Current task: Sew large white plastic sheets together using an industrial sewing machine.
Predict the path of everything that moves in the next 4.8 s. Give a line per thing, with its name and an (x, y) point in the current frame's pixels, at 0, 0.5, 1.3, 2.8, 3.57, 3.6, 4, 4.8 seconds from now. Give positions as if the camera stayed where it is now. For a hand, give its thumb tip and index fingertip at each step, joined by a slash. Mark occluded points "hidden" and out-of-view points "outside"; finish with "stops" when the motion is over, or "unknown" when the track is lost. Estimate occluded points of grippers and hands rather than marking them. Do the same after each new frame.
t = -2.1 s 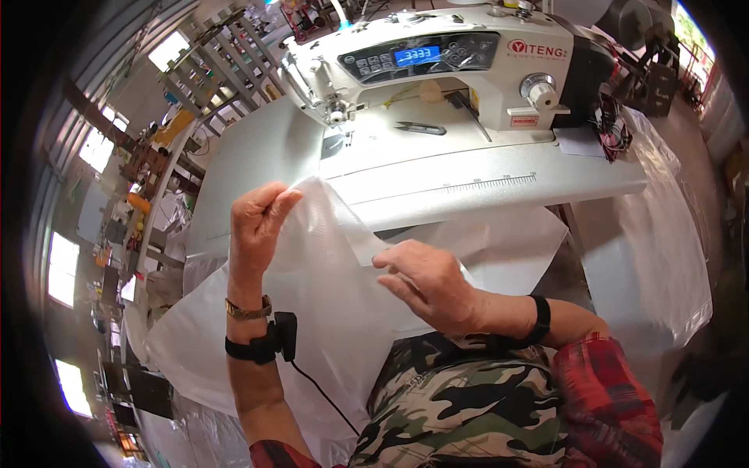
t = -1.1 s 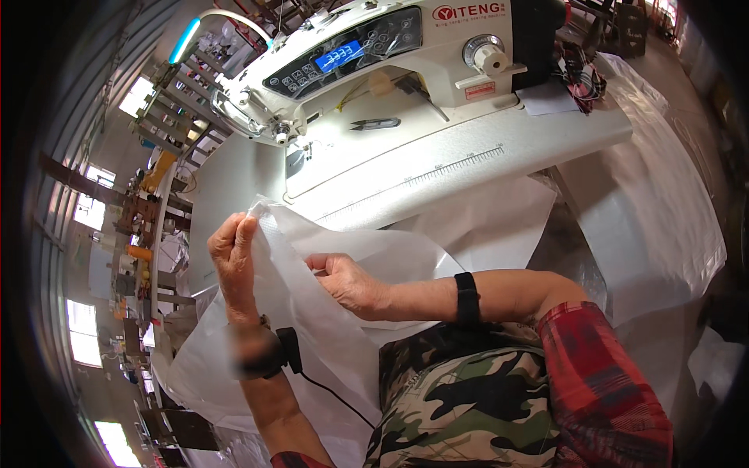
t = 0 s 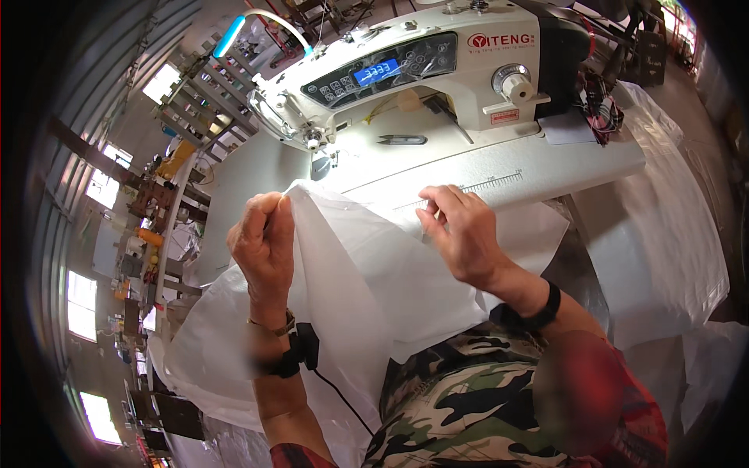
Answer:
large white plastic sheets: (322, 298) (317, 292) (343, 303) (284, 344) (255, 319) (252, 319) (275, 323) (283, 312)
left hand: (284, 198)/(278, 205) (272, 190)/(272, 198) (345, 218)/(343, 224) (366, 196)/(373, 215) (328, 155)/(329, 168) (324, 149)/(325, 163) (340, 163)/(336, 182) (353, 166)/(351, 169)
right hand: (422, 212)/(427, 204) (380, 260)/(391, 278) (365, 224)/(397, 244) (404, 240)/(381, 200) (341, 175)/(348, 198) (337, 166)/(341, 192) (352, 179)/(348, 163) (367, 170)/(359, 167)

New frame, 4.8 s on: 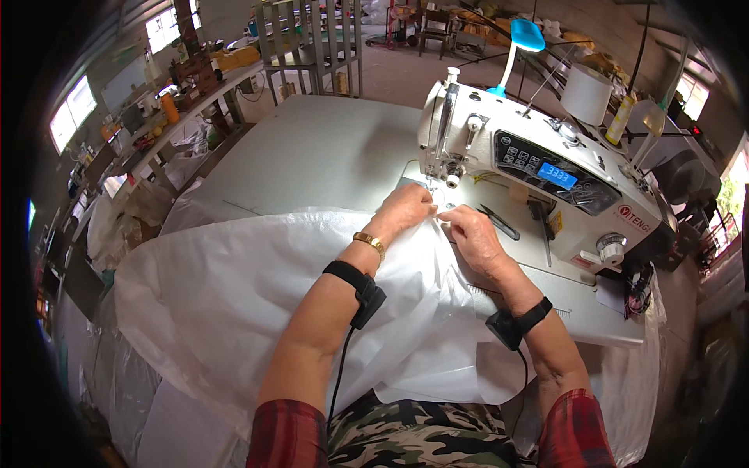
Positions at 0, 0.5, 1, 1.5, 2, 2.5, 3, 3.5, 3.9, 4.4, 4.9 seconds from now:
large white plastic sheets: (275, 298) (284, 293) (283, 284) (285, 272) (289, 269) (299, 259) (293, 272) (302, 262) (301, 284) (293, 292) (295, 307)
left hand: (434, 210)/(427, 209) (443, 241)/(436, 222) (414, 247)/(423, 218) (415, 233)/(420, 216) (416, 227)/(420, 215) (415, 214)/(421, 205) (403, 228)/(410, 225) (408, 214)/(416, 210) (408, 271)/(400, 233) (315, 405)/(307, 399) (253, 424)/(259, 414)
right hand: (451, 226)/(444, 217) (442, 234)/(435, 222) (427, 225)/(427, 214) (424, 214)/(427, 209) (441, 202)/(439, 201) (442, 185)/(439, 181) (443, 185)/(439, 182) (442, 191)/(444, 193) (448, 218)/(445, 199) (385, 357)/(385, 345) (368, 343)/(362, 353)

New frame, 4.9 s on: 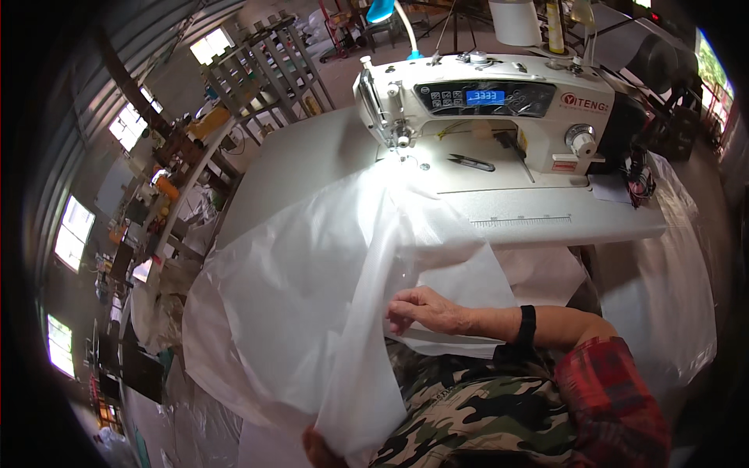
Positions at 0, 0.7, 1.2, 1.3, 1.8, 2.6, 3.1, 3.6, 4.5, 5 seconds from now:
large white plastic sheets: (325, 298) (335, 304) (328, 302) (324, 297) (328, 284) (336, 308) (342, 295) (313, 292) (329, 301) (304, 250)
left hand: (321, 422)/(324, 412) (369, 388)/(364, 375) (370, 349)/(374, 346) (351, 337)/(357, 338) (309, 304)/(316, 311) (416, 359)/(418, 360) (399, 339)/(402, 346) (340, 330)/(339, 332) (392, 342)/(394, 348) (342, 319)/(342, 319)
right hand: (391, 305)/(391, 317) (392, 336)/(396, 346) (403, 355)/(406, 349) (415, 259)/(415, 254) (411, 220)/(415, 229) (423, 388)/(428, 380) (442, 355)/(446, 337) (510, 313)/(519, 316) (428, 392)/(420, 374) (297, 322)/(294, 295)

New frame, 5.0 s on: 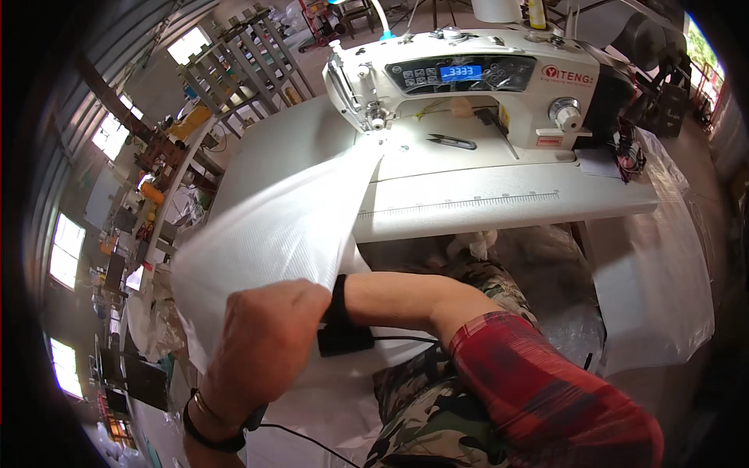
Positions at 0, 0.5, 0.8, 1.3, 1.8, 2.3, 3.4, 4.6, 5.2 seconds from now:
large white plastic sheets: (281, 246) (293, 292) (286, 313) (283, 322) (287, 315) (286, 307) (280, 250) (293, 284) (292, 273)
left hand: (315, 314)/(314, 314) (376, 346)/(375, 342) (371, 344)/(372, 335) (376, 334)/(362, 317) (363, 332)/(360, 320) (368, 337)/(364, 321) (374, 225)/(367, 231) (373, 357)/(370, 350) (369, 356)/(364, 348)
right hand: (284, 318)/(279, 292) (403, 329)/(399, 323) (371, 279)/(368, 273) (384, 313)/(370, 305) (384, 266)/(384, 253) (378, 217)/(376, 199) (379, 208)/(376, 183) (378, 294)/(387, 269) (352, 302)/(340, 301)

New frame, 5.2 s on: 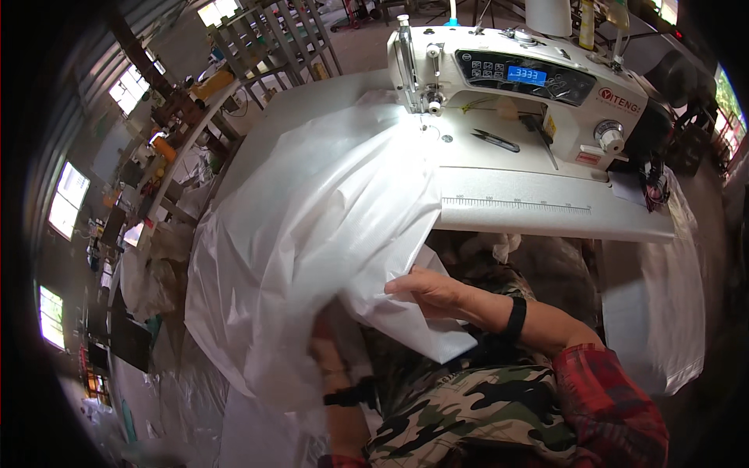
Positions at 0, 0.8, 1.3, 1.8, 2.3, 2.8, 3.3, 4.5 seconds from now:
large white plastic sheets: (310, 246) (314, 247) (323, 242) (320, 252) (317, 241) (320, 234) (323, 229) (335, 262)
left hand: (372, 343)/(368, 334) (367, 336)/(363, 323) (366, 337)/(361, 321) (354, 353)/(349, 334) (333, 345)/(320, 317) (245, 358)/(238, 324) (245, 365)/(231, 338) (326, 345)/(321, 329)
right hand: (384, 285)/(367, 282) (424, 299)/(395, 292) (447, 315)/(442, 311) (444, 296)/(453, 284) (370, 281)/(361, 274) (330, 289)/(316, 293) (361, 334)/(347, 326) (340, 410)/(330, 391)

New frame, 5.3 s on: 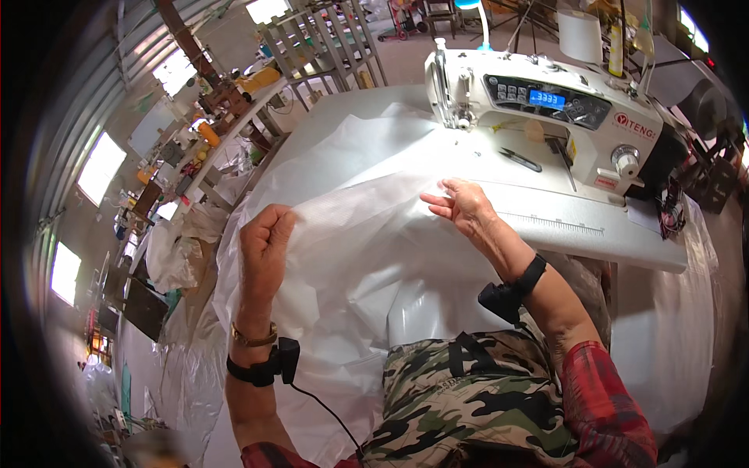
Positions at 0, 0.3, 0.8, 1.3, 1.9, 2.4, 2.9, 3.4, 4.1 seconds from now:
large white plastic sheets: (334, 252) (327, 248) (345, 248) (356, 264) (366, 258) (357, 252) (347, 268) (344, 259) (339, 239)
left hand: (291, 213)/(296, 224) (293, 219)/(296, 231) (397, 330)/(397, 334) (426, 347)/(430, 340) (427, 318)/(427, 324) (382, 301)/(379, 301) (440, 323)/(440, 321) (410, 313)/(412, 316) (410, 329)/(410, 328)
right hand: (442, 180)/(442, 181) (425, 197)/(421, 203) (436, 318)/(433, 327) (430, 351)/(433, 348) (449, 334)/(451, 326) (484, 282)/(488, 283) (443, 348)/(454, 350) (426, 356)/(427, 341) (392, 310)/(385, 301)

